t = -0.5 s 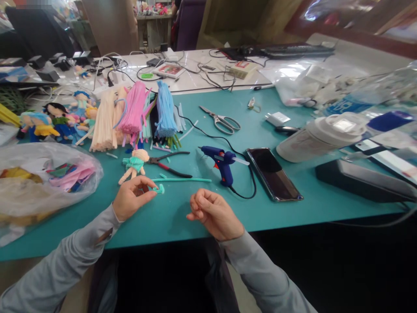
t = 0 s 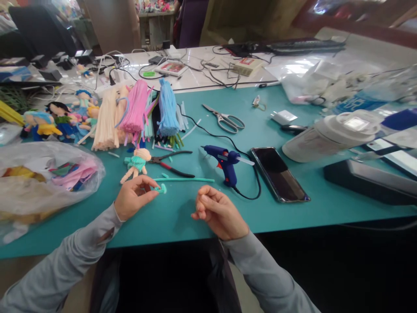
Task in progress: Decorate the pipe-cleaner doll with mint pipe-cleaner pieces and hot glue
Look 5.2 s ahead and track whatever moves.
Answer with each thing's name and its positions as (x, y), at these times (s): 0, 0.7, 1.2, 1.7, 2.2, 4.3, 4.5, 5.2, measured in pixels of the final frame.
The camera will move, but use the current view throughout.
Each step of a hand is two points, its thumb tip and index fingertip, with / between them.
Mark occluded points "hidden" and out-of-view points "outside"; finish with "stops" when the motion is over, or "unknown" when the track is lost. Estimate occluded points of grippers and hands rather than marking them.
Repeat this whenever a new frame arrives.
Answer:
small bent mint pipe-cleaner piece: (162, 189) (163, 197) (163, 197) hidden hidden (160, 219) (164, 230) (161, 230)
left hand: (160, 192)/(157, 189) (162, 193)/(165, 190) (153, 183)/(152, 189) (176, 204)/(177, 204) (180, 204)/(175, 211) (3, 269)/outside (59, 244)/(56, 239) (156, 230)/(156, 230)
right hand: (200, 195)/(199, 194) (198, 189)/(186, 194) (191, 195)/(170, 198) (198, 200)/(174, 203) (196, 195)/(180, 204) (162, 218)/(164, 219) (171, 221)/(169, 223) (168, 221)/(165, 228)

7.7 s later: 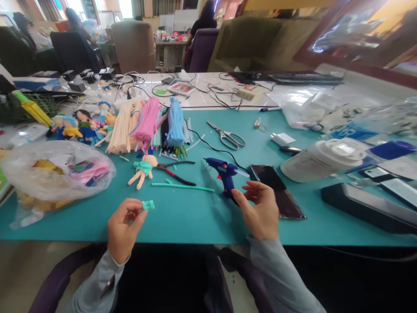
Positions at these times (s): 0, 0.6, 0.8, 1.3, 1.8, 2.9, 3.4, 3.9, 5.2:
small bent mint pipe-cleaner piece: (149, 205) (152, 205) (155, 203) (152, 196) (146, 191) stops
blue hot glue gun: (225, 171) (233, 176) (227, 186) (212, 195) (189, 194) (114, 161) (121, 158) (196, 129) (216, 178)
pink fabric scrap: (90, 173) (90, 173) (90, 173) (90, 173) (90, 173) (92, 171) (87, 171) (70, 179) (70, 179)
left hand: (144, 209)/(141, 212) (148, 209)/(147, 211) (151, 207)/(151, 210) (148, 203)/(151, 206) (129, 190)/(130, 191) (98, 167)/(100, 167) (88, 164)/(89, 166) (24, 159)/(35, 160) (68, 155)/(79, 158)
right hand: (231, 187)/(243, 183) (220, 180)/(219, 184) (221, 191)/(212, 194) (201, 201)/(199, 203) (181, 202)/(184, 205) (111, 169)/(117, 176) (119, 165)/(124, 173) (187, 129)/(191, 151) (212, 179)/(208, 190)

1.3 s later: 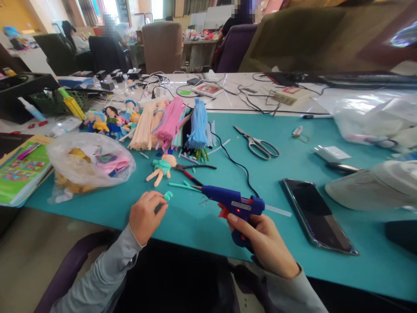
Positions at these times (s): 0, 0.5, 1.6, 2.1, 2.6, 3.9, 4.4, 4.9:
blue hot glue gun: (236, 205) (210, 200) (136, 157) (142, 155) (227, 133) (243, 187) hidden hidden
pink fabric scrap: (116, 167) (116, 167) (115, 164) (111, 164) (97, 169) stops
left hand: (162, 202)/(165, 206) (145, 187)/(147, 188) (119, 162)/(121, 161) (111, 158)/(112, 159) (61, 147)/(69, 149) (96, 148)/(106, 151) (111, 155)/(107, 158) (138, 171)/(136, 190)
right hand: (221, 209)/(217, 211) (199, 207)/(200, 211) (131, 165)/(136, 172) (139, 162)/(143, 170) (215, 133)/(216, 155) (237, 188)/(229, 200) unknown

